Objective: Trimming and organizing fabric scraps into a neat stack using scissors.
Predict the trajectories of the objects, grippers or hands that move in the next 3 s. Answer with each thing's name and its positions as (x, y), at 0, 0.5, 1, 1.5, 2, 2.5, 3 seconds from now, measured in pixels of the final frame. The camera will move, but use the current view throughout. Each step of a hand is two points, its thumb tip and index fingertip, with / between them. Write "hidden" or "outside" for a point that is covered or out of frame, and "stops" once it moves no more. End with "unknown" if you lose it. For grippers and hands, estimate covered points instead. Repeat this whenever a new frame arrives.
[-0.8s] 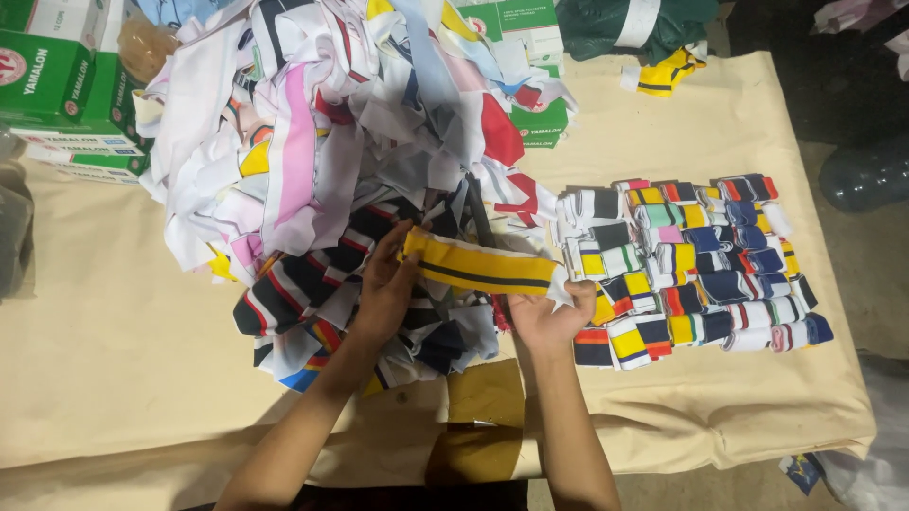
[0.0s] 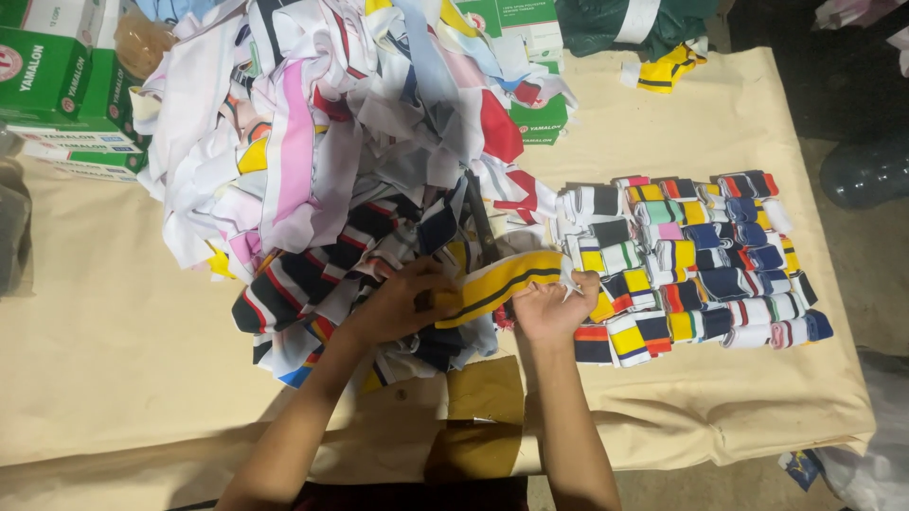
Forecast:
yellow fabric strip with black stripe: (500, 285) (482, 269) (476, 268) (492, 265) (453, 270) (471, 263) (471, 264)
left hand: (455, 310)/(458, 291) (430, 289)/(428, 293) (388, 258)/(382, 237) (408, 262)/(399, 241) (409, 269)/(402, 226) (433, 295)/(444, 255) (428, 299)/(442, 253)
right hand: (570, 276)/(564, 280) (573, 266)/(567, 285) (585, 260)/(569, 245) (592, 264)/(576, 241) (466, 280)/(467, 288) (432, 280)/(435, 297) (451, 280)/(439, 292)

